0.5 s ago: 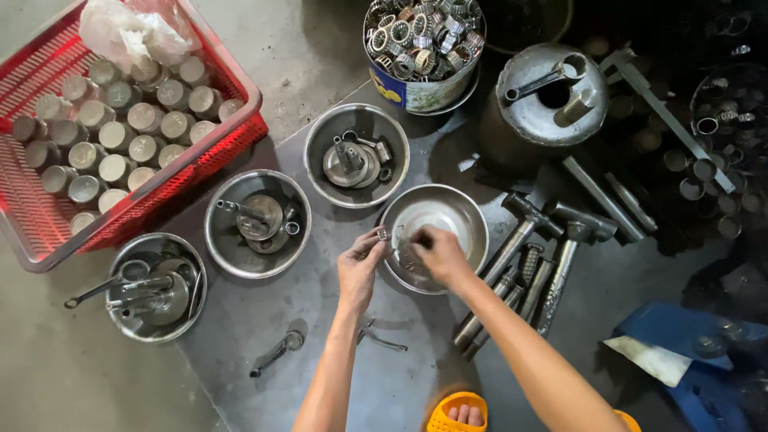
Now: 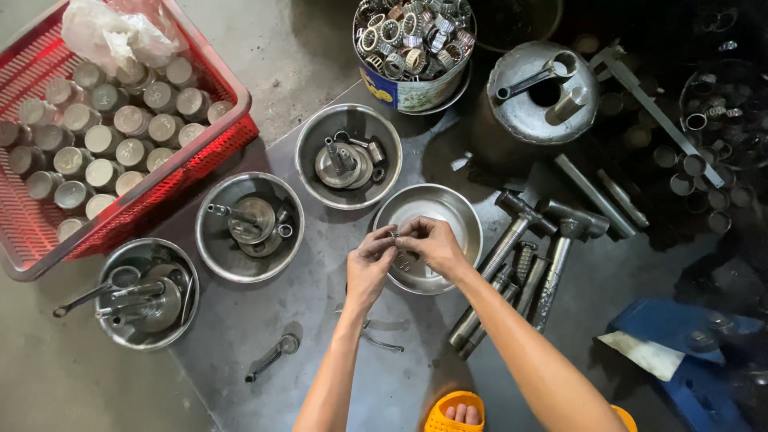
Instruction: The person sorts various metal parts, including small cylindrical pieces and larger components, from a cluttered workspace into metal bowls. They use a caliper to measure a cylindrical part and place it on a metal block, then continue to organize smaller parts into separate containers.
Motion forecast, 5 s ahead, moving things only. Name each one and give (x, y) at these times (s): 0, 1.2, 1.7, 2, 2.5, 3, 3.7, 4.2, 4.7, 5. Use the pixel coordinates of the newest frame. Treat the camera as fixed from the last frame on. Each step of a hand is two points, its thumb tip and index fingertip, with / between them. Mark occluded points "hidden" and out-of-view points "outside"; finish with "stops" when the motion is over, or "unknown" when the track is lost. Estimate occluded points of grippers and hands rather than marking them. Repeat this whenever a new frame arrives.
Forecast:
small metal needle bearing cage: (394, 238) (394, 236) (379, 232) (379, 234) (392, 242) (364, 216) (388, 224) (401, 234) stops
metal pliers: (372, 334) (372, 334) (372, 334) (372, 334) (372, 334) (392, 305) (420, 267) (422, 241) stops
left hand: (398, 249)/(399, 239) (394, 250)/(396, 241) (382, 236)/(385, 233) (388, 242)/(385, 233) (399, 253)/(399, 243) (368, 229)/(368, 215) (384, 225)/(390, 224) (399, 235)/(403, 236) (400, 229)/(407, 236) (400, 227)/(406, 235)
right hand: (394, 244)/(400, 236) (396, 241)/(406, 251) (406, 264)/(414, 256) (409, 263)/(413, 262) (399, 247)/(400, 238) (367, 341)/(337, 313) (421, 282)/(434, 284) (430, 252)/(441, 247) stops

